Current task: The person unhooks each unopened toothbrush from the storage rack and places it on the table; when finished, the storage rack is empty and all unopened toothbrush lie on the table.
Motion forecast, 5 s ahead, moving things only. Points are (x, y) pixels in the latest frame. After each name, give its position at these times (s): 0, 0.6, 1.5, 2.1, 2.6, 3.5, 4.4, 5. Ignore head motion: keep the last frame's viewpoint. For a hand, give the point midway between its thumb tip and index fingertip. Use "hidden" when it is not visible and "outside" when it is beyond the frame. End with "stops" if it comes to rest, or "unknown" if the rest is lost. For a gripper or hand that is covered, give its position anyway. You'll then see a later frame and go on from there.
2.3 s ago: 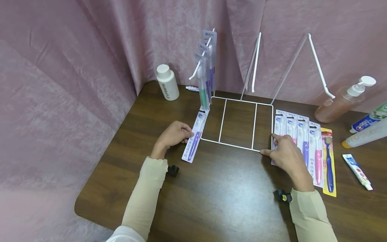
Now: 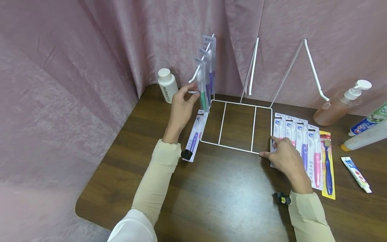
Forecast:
packaged green toothbrush: (203, 85) (203, 84) (207, 87) (212, 93) (205, 126) (188, 133) stops
left hand: (196, 89) (197, 95) (201, 97) (203, 102) (198, 127) (184, 132) stops

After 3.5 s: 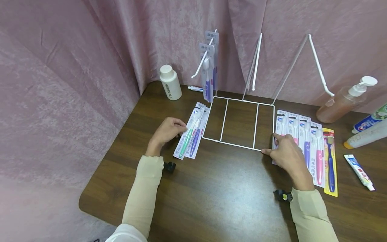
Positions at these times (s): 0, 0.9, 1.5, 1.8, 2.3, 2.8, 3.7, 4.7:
packaged purple toothbrush: (207, 73) (207, 73) (207, 73) (207, 73) (207, 73) (207, 73) (206, 74) (214, 89)
left hand: (186, 129) (183, 127) (184, 127) (184, 127) (183, 128) (184, 126) (200, 80) (207, 94)

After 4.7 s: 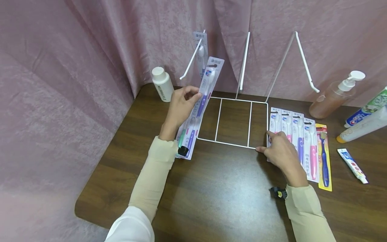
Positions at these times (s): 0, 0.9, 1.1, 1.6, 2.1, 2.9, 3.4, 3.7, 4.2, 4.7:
packaged purple toothbrush: (206, 89) (191, 123) (184, 127) (175, 130) stops
left hand: (199, 94) (187, 121) (180, 124) (171, 127) stops

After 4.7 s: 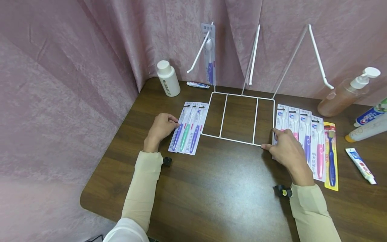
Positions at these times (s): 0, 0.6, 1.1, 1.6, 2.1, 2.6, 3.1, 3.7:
packaged purple toothbrush: (209, 55) (209, 55) (209, 56) (212, 58) (217, 76) (188, 113) (171, 124) (171, 127)
left hand: (177, 124) (184, 103) (206, 66) (209, 71) (211, 85) (184, 112) (168, 121) (169, 124)

